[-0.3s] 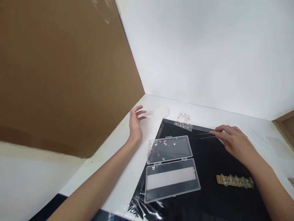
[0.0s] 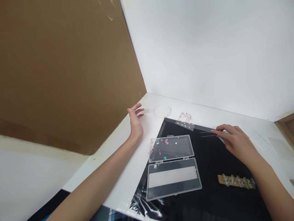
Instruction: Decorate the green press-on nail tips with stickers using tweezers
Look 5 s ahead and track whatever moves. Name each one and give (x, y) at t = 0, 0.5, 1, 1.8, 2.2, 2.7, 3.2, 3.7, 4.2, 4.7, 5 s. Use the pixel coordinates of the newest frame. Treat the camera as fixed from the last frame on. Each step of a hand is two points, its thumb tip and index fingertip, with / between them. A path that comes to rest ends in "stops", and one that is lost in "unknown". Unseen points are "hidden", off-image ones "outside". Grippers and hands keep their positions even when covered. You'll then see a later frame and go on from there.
curved metal tweezers: (216, 134) (215, 134) (216, 134) (215, 134) (217, 135) (253, 171) (260, 188) stops
left hand: (126, 106)/(141, 105) (126, 105)/(141, 105) (126, 105)/(141, 106) (128, 104)/(141, 106) (130, 105)/(142, 106) (130, 104)/(141, 106) (132, 105)/(139, 107) (133, 105)/(140, 107) stops
right hand: (225, 135)/(211, 133) (224, 135)/(211, 133) (225, 135)/(212, 133) (223, 134)/(211, 133) (228, 136)/(214, 132) (263, 185)/(251, 166) (283, 208)/(270, 192) (285, 204)/(273, 191) (284, 204)/(273, 191) (282, 203)/(272, 191) (285, 203)/(275, 191)

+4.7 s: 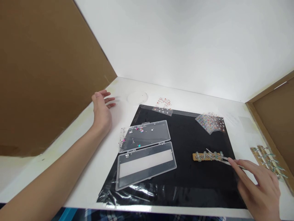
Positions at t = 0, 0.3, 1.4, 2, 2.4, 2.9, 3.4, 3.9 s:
curved metal tweezers: (226, 160) (227, 160) (226, 155) (221, 141) (219, 144) (219, 141) (217, 141) (217, 138)
right hand: (242, 169)/(234, 161) (244, 169)/(236, 161) (240, 164)/(229, 153) (234, 141)/(220, 139) (233, 141)/(217, 141) (235, 137)/(217, 139) (228, 136)/(214, 139) (226, 131)/(214, 138)

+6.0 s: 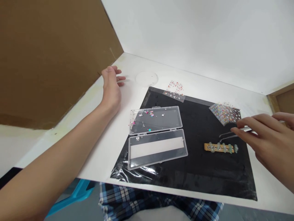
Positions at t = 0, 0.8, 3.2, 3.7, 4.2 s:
curved metal tweezers: (236, 133) (242, 142) hidden (246, 141) (248, 150)
right hand: (259, 143)/(236, 138) (263, 161)/(239, 140) unknown

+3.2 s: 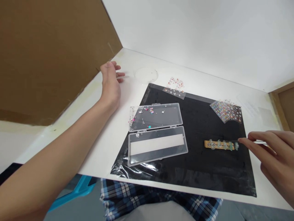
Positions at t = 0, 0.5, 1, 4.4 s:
curved metal tweezers: hidden (248, 138) (249, 147) hidden

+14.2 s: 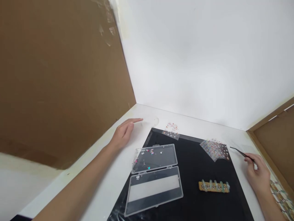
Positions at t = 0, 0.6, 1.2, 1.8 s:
curved metal tweezers: (242, 153) (238, 154) (239, 153) (236, 152)
left hand: (132, 122)/(141, 119) (135, 120)/(141, 121) (138, 122)/(141, 122) (141, 125)/(142, 122)
right hand: (241, 158)/(244, 152) (240, 159)/(242, 154) (241, 159)/(239, 155) (239, 160)/(237, 156)

